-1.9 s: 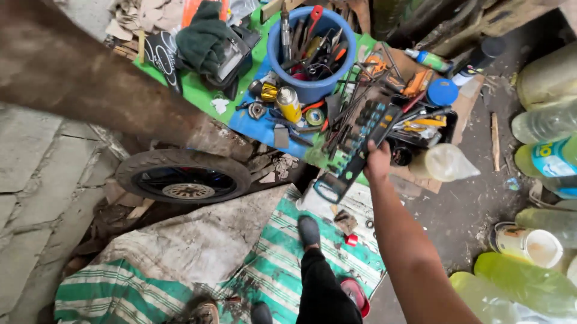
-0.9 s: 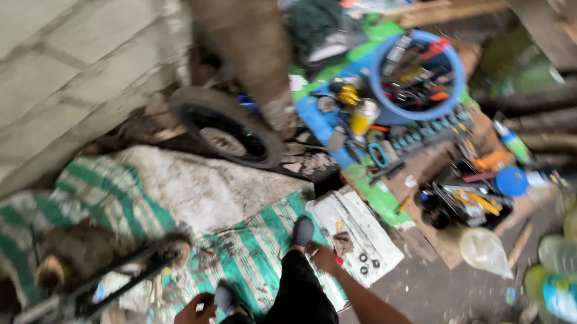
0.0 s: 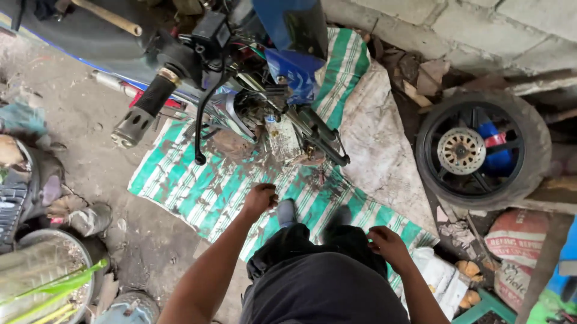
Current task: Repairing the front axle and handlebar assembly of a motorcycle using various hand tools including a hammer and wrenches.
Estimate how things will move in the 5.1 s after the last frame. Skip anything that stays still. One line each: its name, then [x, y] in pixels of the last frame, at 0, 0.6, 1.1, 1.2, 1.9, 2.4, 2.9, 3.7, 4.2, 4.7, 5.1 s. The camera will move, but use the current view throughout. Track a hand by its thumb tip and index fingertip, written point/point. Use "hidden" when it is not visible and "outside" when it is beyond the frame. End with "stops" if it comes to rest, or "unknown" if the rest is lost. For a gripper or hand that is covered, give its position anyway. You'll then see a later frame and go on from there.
small black socket tool: [301, 190] [283, 154] [281, 146] [281, 145] [278, 134] [275, 133] [275, 133] [275, 133] stops
left hand: [272, 192]/[277, 188] [275, 137]/[287, 140] [276, 120]/[285, 125] [279, 119]/[284, 126] [276, 118]/[287, 122] [275, 116]/[283, 123] [280, 115]/[278, 122] [274, 118]/[285, 120] stops
right hand: [370, 233]/[367, 233] [392, 224]/[389, 228] [377, 241]/[375, 246] [374, 246]/[373, 250] [372, 245]/[371, 251] [378, 237]/[374, 242] [381, 228]/[381, 232] [382, 231]/[384, 235] [379, 234]/[379, 238] [381, 230]/[380, 236] [381, 240]/[380, 243]

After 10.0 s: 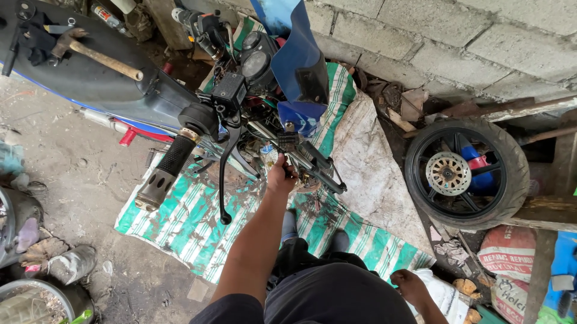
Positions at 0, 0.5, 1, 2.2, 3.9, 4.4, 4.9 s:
left hand: [280, 155]/[283, 162] [272, 154]/[284, 164] [273, 159]/[290, 156] [272, 156]/[290, 157] [273, 154]/[281, 161] [298, 176]/[290, 165] [392, 227]/[369, 216]
right hand: [391, 274]/[390, 277] [394, 277]/[390, 278] [394, 275]/[391, 277] [396, 280]/[393, 282] [386, 285]/[387, 286] [390, 315]/[389, 315] outside

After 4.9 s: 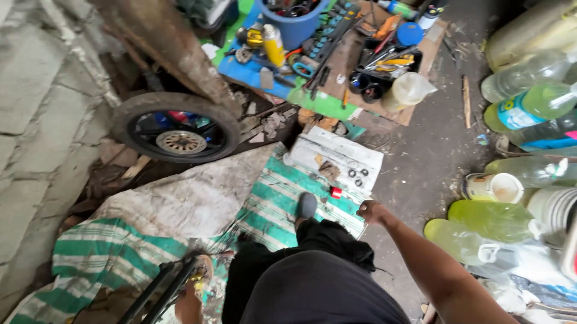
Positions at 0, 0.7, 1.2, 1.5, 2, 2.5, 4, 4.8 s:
orange cordless impact wrench: [371, 25] [371, 25] [371, 25] [371, 25] [366, 22] [366, 24] [380, 28] [369, 40]
left hand: [194, 262]/[190, 274] [234, 165]/[227, 174] [281, 94]/[275, 104] [274, 99]/[271, 107] [271, 95]/[269, 103] [274, 94]/[271, 103] [279, 100]/[277, 111] [274, 99]/[275, 105]
right hand: [355, 213]/[357, 212] [360, 207]/[361, 209] [351, 71]/[348, 75] [359, 32]/[358, 33] [363, 28]/[375, 19] [369, 30]/[372, 24] [363, 32]/[369, 33] [356, 36]/[363, 48]

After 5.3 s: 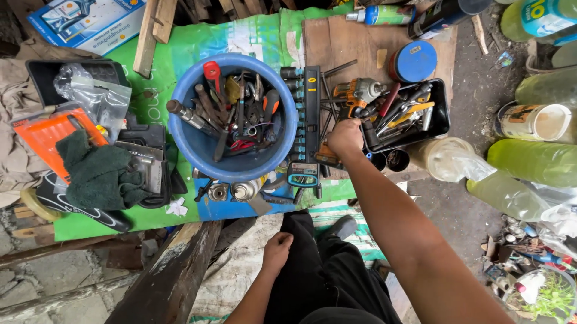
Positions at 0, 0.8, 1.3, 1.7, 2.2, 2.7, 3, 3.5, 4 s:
orange cordless impact wrench: [347, 112] [358, 112] [359, 102] [359, 106] [358, 107] [360, 105] [360, 105] [360, 105] hidden
T-handle socket wrench: [326, 124] [332, 156] [340, 165] [347, 192] [375, 215] [367, 247] outside outside outside
left hand: [291, 235]/[294, 236] [329, 201]/[319, 207] [338, 206]/[335, 218] [340, 210]/[336, 222] [345, 209]/[346, 224] [348, 213]/[356, 229] [356, 263]/[356, 281] outside outside
right hand: [327, 133]/[354, 125] [356, 126]/[365, 122] [353, 118]/[369, 110] [347, 120]/[360, 117] [341, 130]/[367, 115] [340, 193]/[338, 192] [367, 229]/[364, 221] outside outside

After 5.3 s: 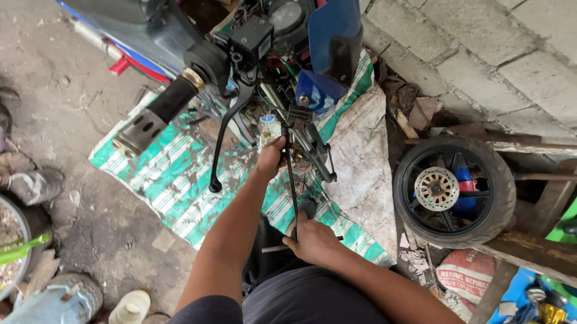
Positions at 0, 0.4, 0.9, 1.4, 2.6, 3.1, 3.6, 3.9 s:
T-handle socket wrench: [292, 187] [283, 175] [287, 184] [291, 187] [294, 190] [296, 193] [286, 183] [282, 180]
left hand: [283, 138]/[289, 139] [266, 181]/[279, 194] [275, 207]/[277, 211] [296, 203]/[294, 208] [297, 209]/[298, 214] [302, 202]/[300, 210] [277, 196]/[283, 204] [302, 223]/[314, 218]
right hand: [285, 241]/[300, 217] [272, 231]/[284, 211] [293, 212]/[281, 211] [290, 231]/[288, 237] [303, 221]/[301, 217] [290, 267]/[298, 252] [272, 232]/[293, 206] [288, 227]/[283, 222]

